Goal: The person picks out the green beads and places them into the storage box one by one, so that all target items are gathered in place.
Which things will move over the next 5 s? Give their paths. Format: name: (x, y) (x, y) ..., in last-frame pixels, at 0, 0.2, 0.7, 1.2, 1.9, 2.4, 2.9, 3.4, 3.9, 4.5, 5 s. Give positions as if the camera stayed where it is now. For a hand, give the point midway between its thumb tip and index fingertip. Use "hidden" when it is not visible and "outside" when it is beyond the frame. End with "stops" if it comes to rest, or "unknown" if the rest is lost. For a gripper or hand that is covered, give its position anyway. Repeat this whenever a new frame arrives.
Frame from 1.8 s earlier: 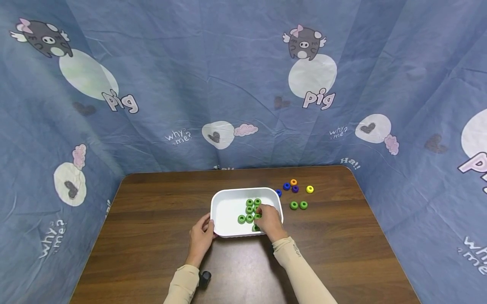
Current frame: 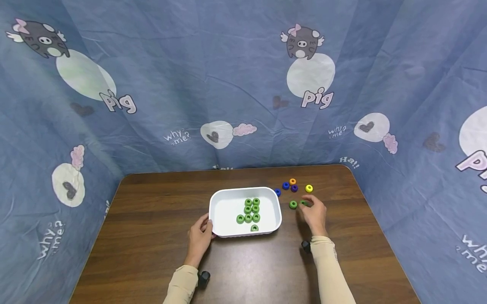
green bead: (303, 203) (303, 203) (303, 203) (302, 204) (302, 204) (302, 204) (302, 204) (302, 204) (302, 195) (278, 192) (268, 202)
right hand: (294, 200) (295, 203) (295, 204) (294, 204) (294, 205) (293, 205) (293, 205) (294, 206) (293, 197) (270, 193) (259, 204)

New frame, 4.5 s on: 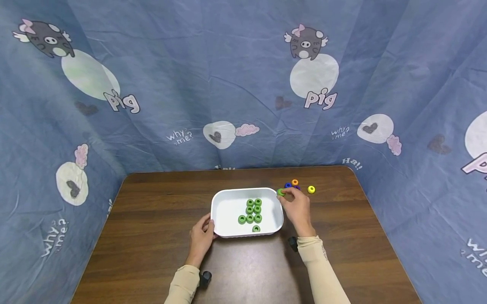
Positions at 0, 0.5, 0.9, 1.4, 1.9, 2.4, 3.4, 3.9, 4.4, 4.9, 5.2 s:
green bead: (280, 193) (270, 202) (267, 209) (264, 214) stops
right hand: (272, 194) (261, 204) (259, 211) (259, 216) (259, 217) (257, 216) (266, 191) (287, 195) (286, 201) stops

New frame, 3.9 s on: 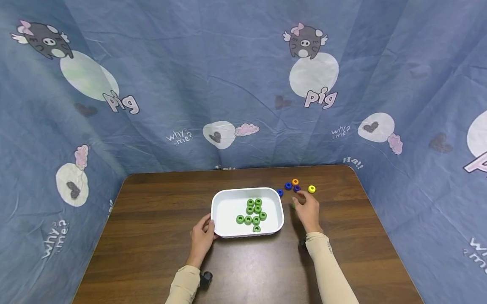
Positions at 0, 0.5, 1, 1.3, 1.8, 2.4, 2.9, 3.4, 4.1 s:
green bead: hidden (296, 204) (296, 205) (296, 205) (296, 205) (296, 203) (290, 194) (266, 201) (263, 204)
right hand: (287, 194) (286, 201) (286, 203) (286, 203) (286, 204) (286, 202) (279, 193) (257, 200) (256, 206)

